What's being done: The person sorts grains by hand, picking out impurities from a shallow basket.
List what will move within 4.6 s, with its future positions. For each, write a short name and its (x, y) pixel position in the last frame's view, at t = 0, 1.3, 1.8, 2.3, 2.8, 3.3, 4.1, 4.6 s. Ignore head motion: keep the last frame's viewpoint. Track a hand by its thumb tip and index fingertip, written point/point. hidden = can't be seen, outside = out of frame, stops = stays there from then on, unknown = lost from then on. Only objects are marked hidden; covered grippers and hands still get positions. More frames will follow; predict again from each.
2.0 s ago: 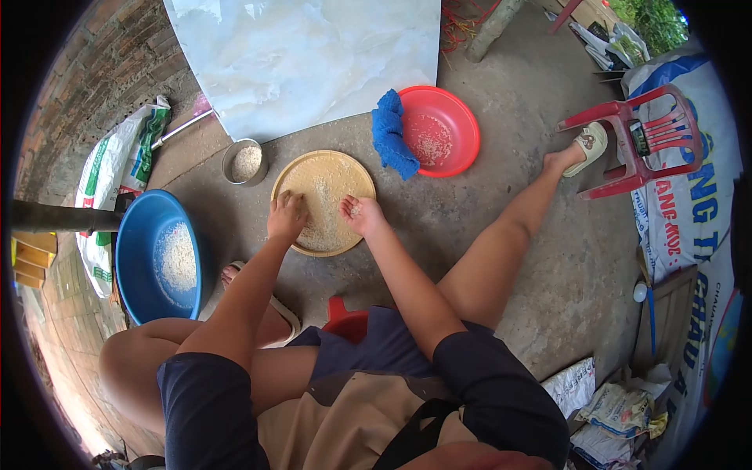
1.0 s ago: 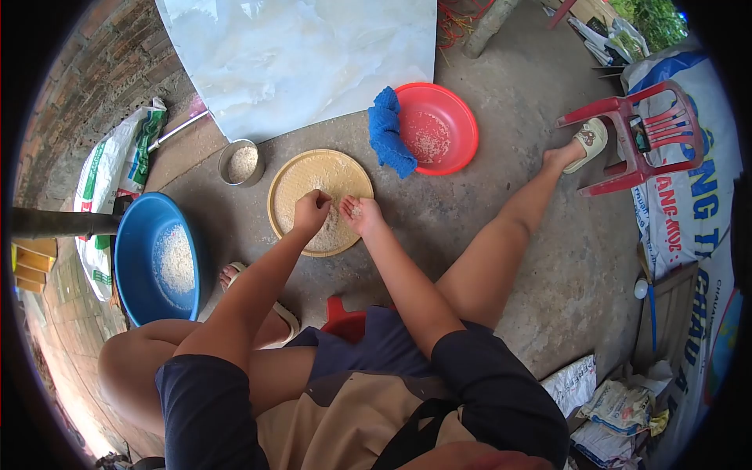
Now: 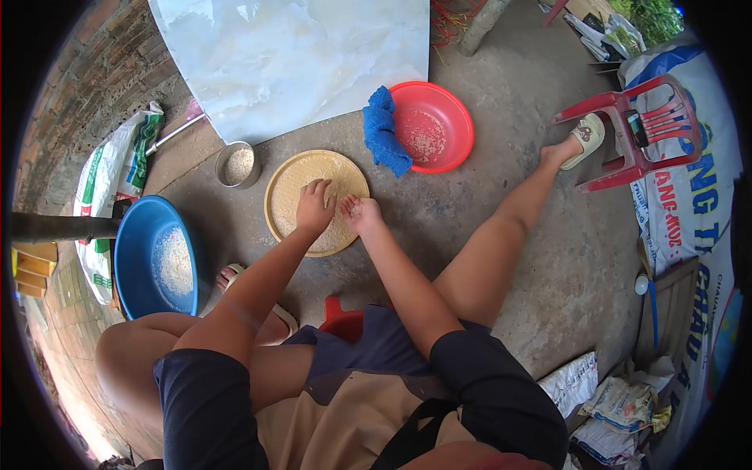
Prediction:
left hand: (334, 195)/(329, 181) (334, 216)/(337, 211) (349, 216)/(358, 206) (311, 231)/(308, 207) (330, 206)/(330, 202) (343, 205)/(343, 187) (344, 197)/(344, 191) (324, 213)/(324, 191)
right hand: (357, 198)/(349, 195) (370, 196)/(364, 203) (371, 197)/(356, 199) (372, 192)/(371, 202) (369, 193)/(361, 198) (368, 195)/(360, 201) (366, 195)/(352, 194) (368, 196)/(359, 202)

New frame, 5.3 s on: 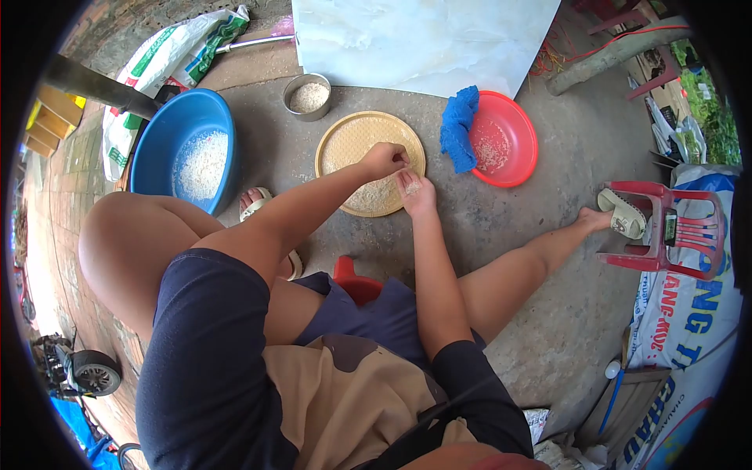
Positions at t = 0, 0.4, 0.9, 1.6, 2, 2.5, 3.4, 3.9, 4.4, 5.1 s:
left hand: (402, 160)/(402, 155) (400, 184)/(410, 163) (388, 201)/(393, 197) (415, 146)/(414, 146) (423, 131)/(442, 135) (363, 140)/(364, 140) (345, 131)/(345, 132) (368, 142)/(381, 156) (366, 141)/(377, 148) (377, 137)/(388, 145)
right hand: (422, 174)/(407, 169) (428, 175)/(427, 182) (429, 177)/(426, 178) (442, 160)/(429, 153) (426, 143)/(422, 135) (384, 168)/(398, 146) (379, 191)/(385, 180) (383, 165)/(383, 163) (380, 172)/(386, 159) (383, 154)/(398, 138)

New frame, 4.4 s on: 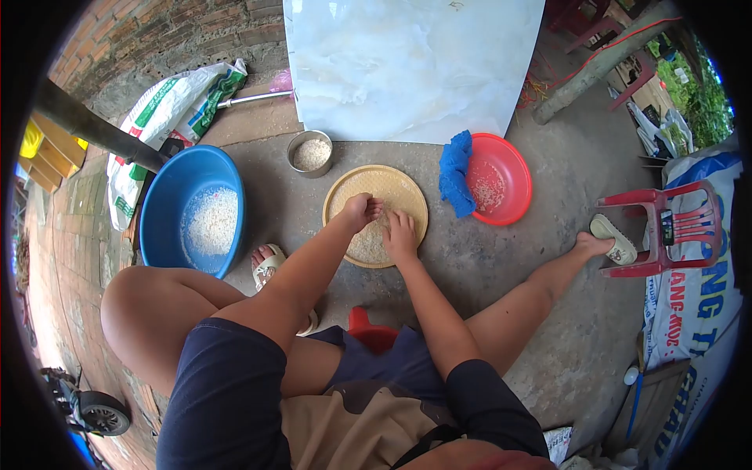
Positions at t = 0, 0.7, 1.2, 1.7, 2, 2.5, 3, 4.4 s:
left hand: (370, 195)/(381, 201) (380, 190)/(391, 197) (358, 200)/(366, 206) (377, 196)/(386, 203) (398, 168)/(403, 177) (460, 146)/(450, 141) (467, 157)/(476, 151) (448, 92)/(460, 111)
right hand: (386, 225)/(391, 212) (388, 207)/(401, 191) (389, 232)/(388, 228) (398, 217)/(402, 209) (409, 214)/(413, 210) (453, 109)/(453, 105) (488, 116)/(476, 93) (445, 78)/(441, 90)

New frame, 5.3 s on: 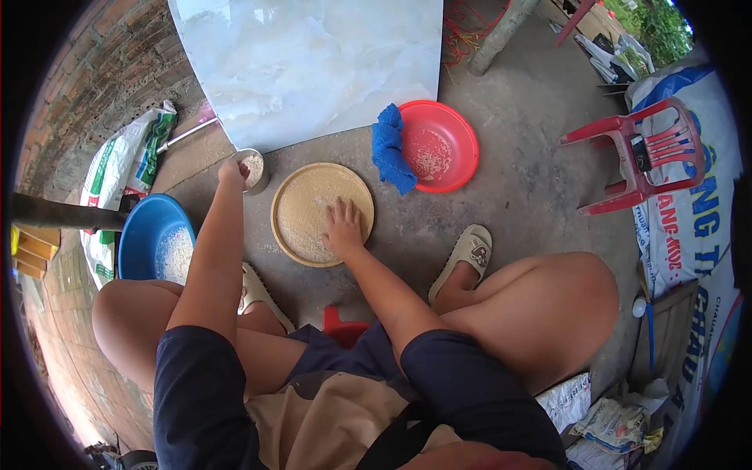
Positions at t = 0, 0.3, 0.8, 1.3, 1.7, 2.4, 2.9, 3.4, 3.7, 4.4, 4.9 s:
round shallow woven basket: (322, 214) (322, 214) (322, 214) (323, 214) (325, 212) (324, 210) (330, 211) (337, 206) (316, 208) (347, 208) (338, 203)
left hand: (232, 162)/(240, 159) (243, 147)/(248, 150) (293, 183)/(294, 187) (278, 199)/(267, 193) (281, 192)/(275, 190) (283, 180)/(276, 184) (289, 184)/(279, 189) (297, 178)/(287, 184) (274, 185)/(267, 192) (300, 183)/(292, 191) (295, 182)/(287, 189)
right hand: (324, 233)/(330, 208) (320, 227)/(319, 218) (321, 228)/(318, 226) (370, 202)/(377, 193) (371, 203)/(379, 199) (373, 201)/(379, 195) (375, 201)/(382, 193) (385, 197)/(393, 189) (362, 194)/(370, 181) (386, 196)/(395, 183) (383, 190)/(391, 179)

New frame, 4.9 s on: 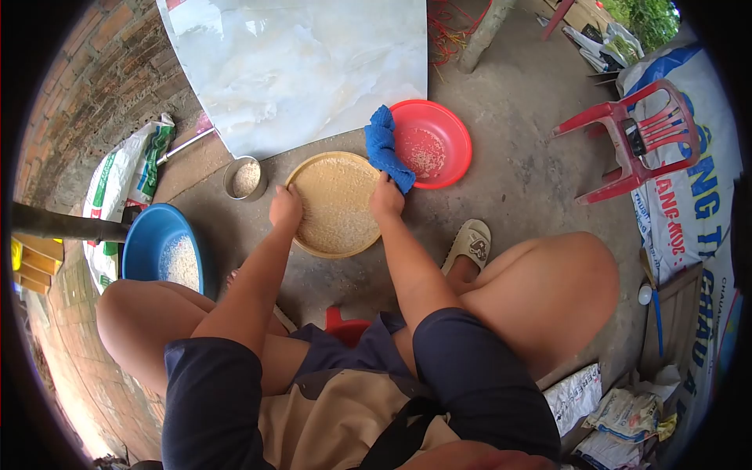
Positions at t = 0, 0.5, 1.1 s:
right hand: (379, 190)/(386, 178) (365, 199)/(374, 186) (376, 197)/(383, 189)

